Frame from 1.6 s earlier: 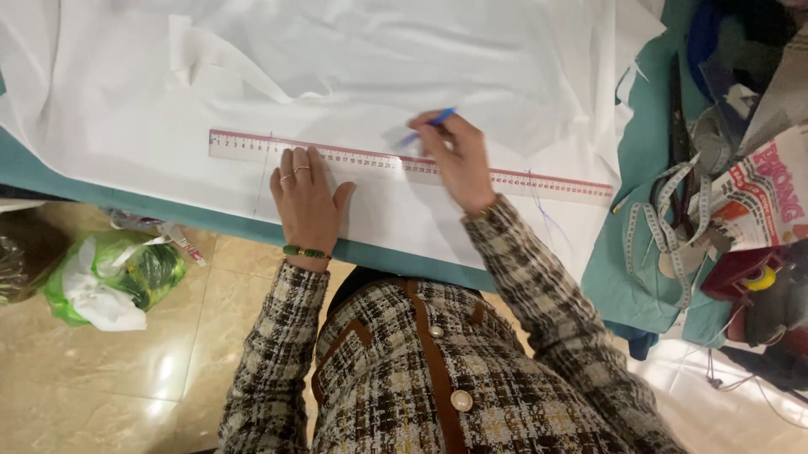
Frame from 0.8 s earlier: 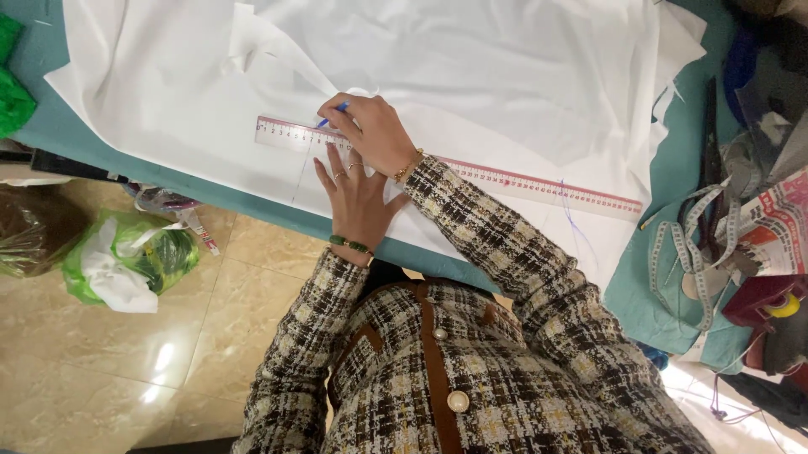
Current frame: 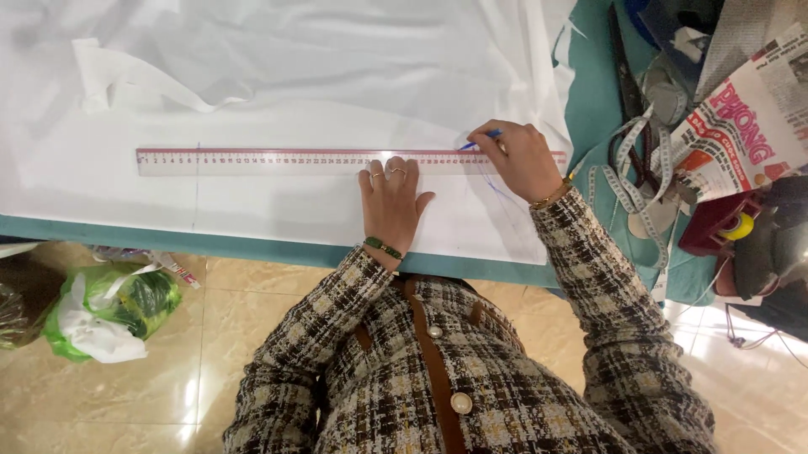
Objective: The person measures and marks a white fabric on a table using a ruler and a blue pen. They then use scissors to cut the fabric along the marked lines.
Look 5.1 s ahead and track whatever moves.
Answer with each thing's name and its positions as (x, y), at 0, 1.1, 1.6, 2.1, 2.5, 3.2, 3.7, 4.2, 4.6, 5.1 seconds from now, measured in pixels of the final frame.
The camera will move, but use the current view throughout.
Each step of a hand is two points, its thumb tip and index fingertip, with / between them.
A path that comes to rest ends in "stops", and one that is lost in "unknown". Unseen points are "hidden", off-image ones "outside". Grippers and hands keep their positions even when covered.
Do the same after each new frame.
clear ruler with red edge: (351, 161) (252, 114) (35, 280) (188, 242) (195, 259) stops
blue pen: (481, 140) (495, 195) (357, 186) (184, 175) (178, 169) stops
left hand: (432, 193)/(407, 166) (365, 151)/(297, 127) outside (174, 250)/(160, 221) (179, 253)/(161, 222) (174, 257)/(162, 226) (166, 258)/(153, 227) (167, 257)/(155, 226) stops
right hand: (473, 135)/(470, 137) (468, 200)/(468, 197) (266, 273)/(255, 275) (205, 175)/(193, 169) (194, 174)/(182, 163) (191, 175)/(182, 164) (185, 175)/(178, 164) stops

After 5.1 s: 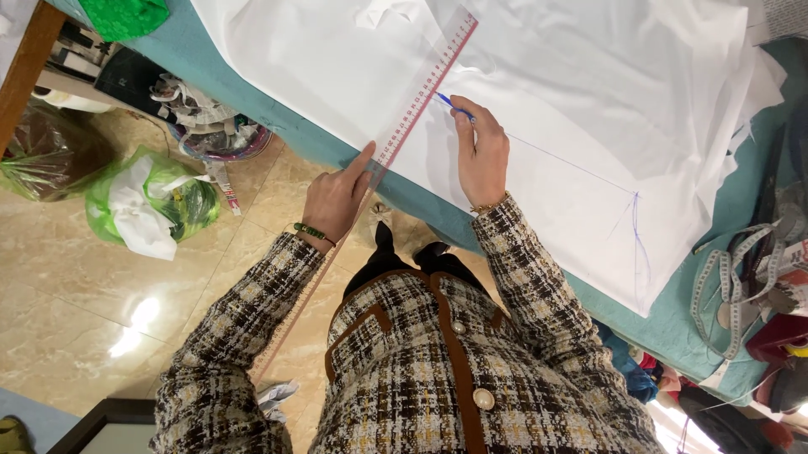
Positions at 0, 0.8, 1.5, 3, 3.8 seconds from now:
clear ruler with red edge: (367, 189) (367, 187) (323, 92) (734, 197) (734, 197)
blue pen: (456, 106) (418, 163) (462, 231) outside outside
left hand: (369, 176)/(376, 144) (372, 176)/(377, 144) (315, 47)/outside (713, 334)/(701, 323) (684, 321)/(683, 311)
right hand: (462, 113)/(452, 99) (419, 175)/(410, 161) (463, 236)/(456, 221) outside (755, 300)/(769, 297)

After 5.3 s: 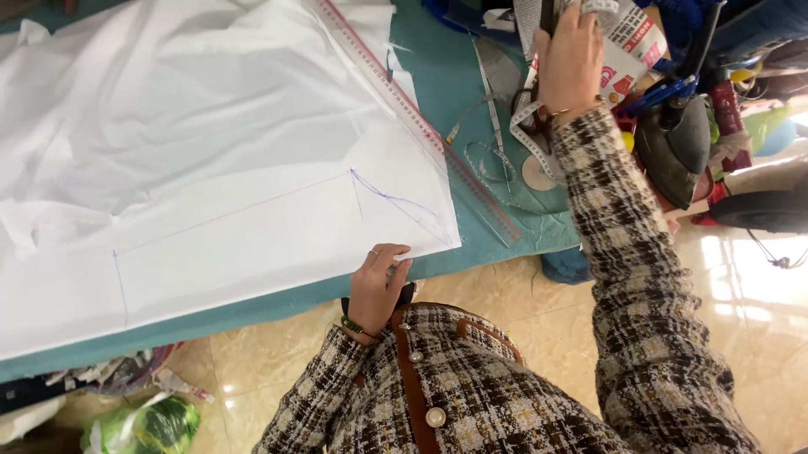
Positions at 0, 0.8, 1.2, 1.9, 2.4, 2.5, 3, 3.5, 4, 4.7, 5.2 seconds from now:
large black scissors: (545, 44) (679, 42) (657, 36) (450, 118) (502, 282) (505, 287) (486, 315) (481, 298) (479, 297) (481, 298) (484, 288)
white measuring tape: (537, 107) (641, 113) (635, 103) (668, 96) (547, 179) stops
left hand: (408, 261)/(409, 252) (431, 259)/(434, 251) (461, 227)/(456, 212) (479, 128)/(486, 121) (474, 278)/(468, 242) (464, 279)/(456, 242) (456, 278)/(452, 253) (447, 251)/(448, 239) stops
right hand: (539, 32)/(561, 23) (703, 8)/(709, 5) (672, 7)/(687, 1) (651, 92)/(677, 85) (493, 316)/(503, 284) (503, 323)/(501, 300) (501, 336)/(484, 321) (489, 316)/(473, 302) (487, 314)/(466, 303) (490, 313)/(468, 308) (492, 304)/(472, 298)

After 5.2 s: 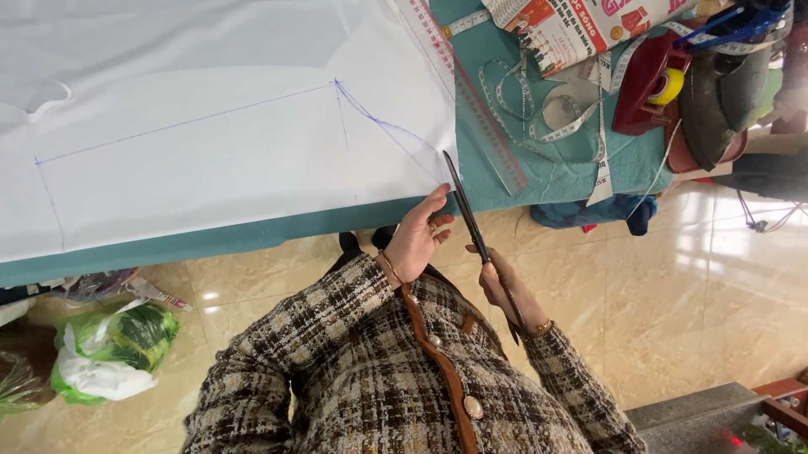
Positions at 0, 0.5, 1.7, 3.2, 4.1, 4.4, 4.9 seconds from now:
large black scissors: (478, 240) (479, 231) (487, 196) (486, 151) (472, 142) (463, 144) (448, 145)
right hand: (487, 262)/(465, 251) (490, 250)/(464, 246) (504, 211)/(480, 217) (506, 162)/(494, 166) (484, 156)/(493, 169) (472, 157)/(489, 171) (458, 156)/(478, 175)

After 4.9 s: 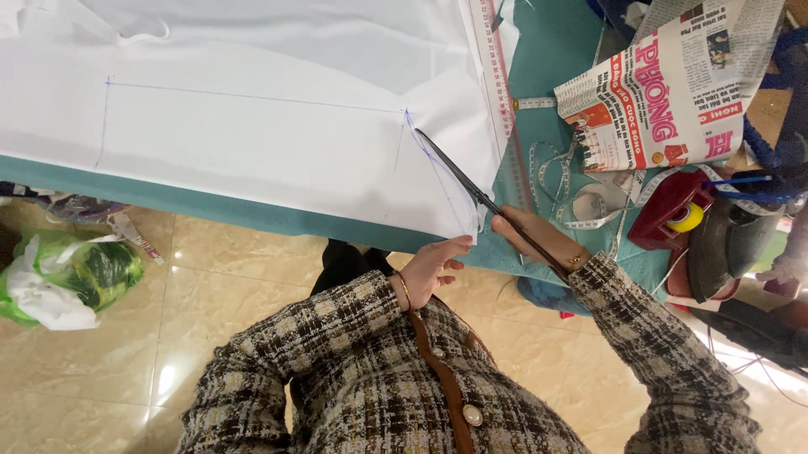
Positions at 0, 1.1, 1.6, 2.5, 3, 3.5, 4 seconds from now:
large black scissors: (485, 201) (458, 199) (447, 194) (451, 179) (465, 119) (452, 102) (441, 99)
left hand: (470, 247)/(471, 238) (464, 236)/(462, 244) (455, 244)/(457, 244) (432, 236)/(447, 219) (447, 201)/(425, 141) stops
right hand: (492, 214)/(501, 236) (463, 205)/(465, 233) (451, 201)/(448, 228) (457, 189)/(446, 215) (482, 128)/(469, 137) (473, 107)/(460, 112) (459, 105)/(471, 119)

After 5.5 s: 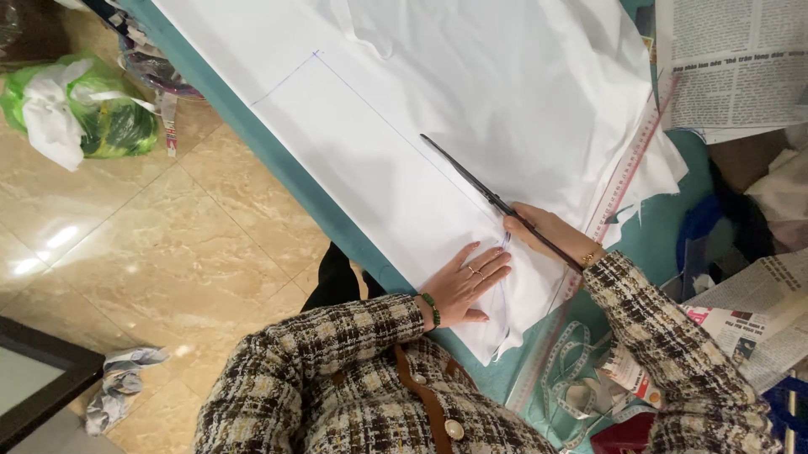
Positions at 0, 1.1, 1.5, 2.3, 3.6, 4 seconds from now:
large black scissors: (495, 199) (450, 156) (428, 137) (403, 118) (397, 228) (281, 255)
left hand: (489, 319)/(510, 267) (489, 321)/(509, 269) (496, 326)/(509, 266) (495, 321)/(509, 262) (358, 236)/(393, 226) (284, 186)/(308, 195)
right hand: (503, 218)/(504, 220) (454, 173)/(466, 185) (428, 154)/(448, 170) (403, 131)/(425, 155) (390, 267)/(391, 233) (262, 294)/(285, 242)

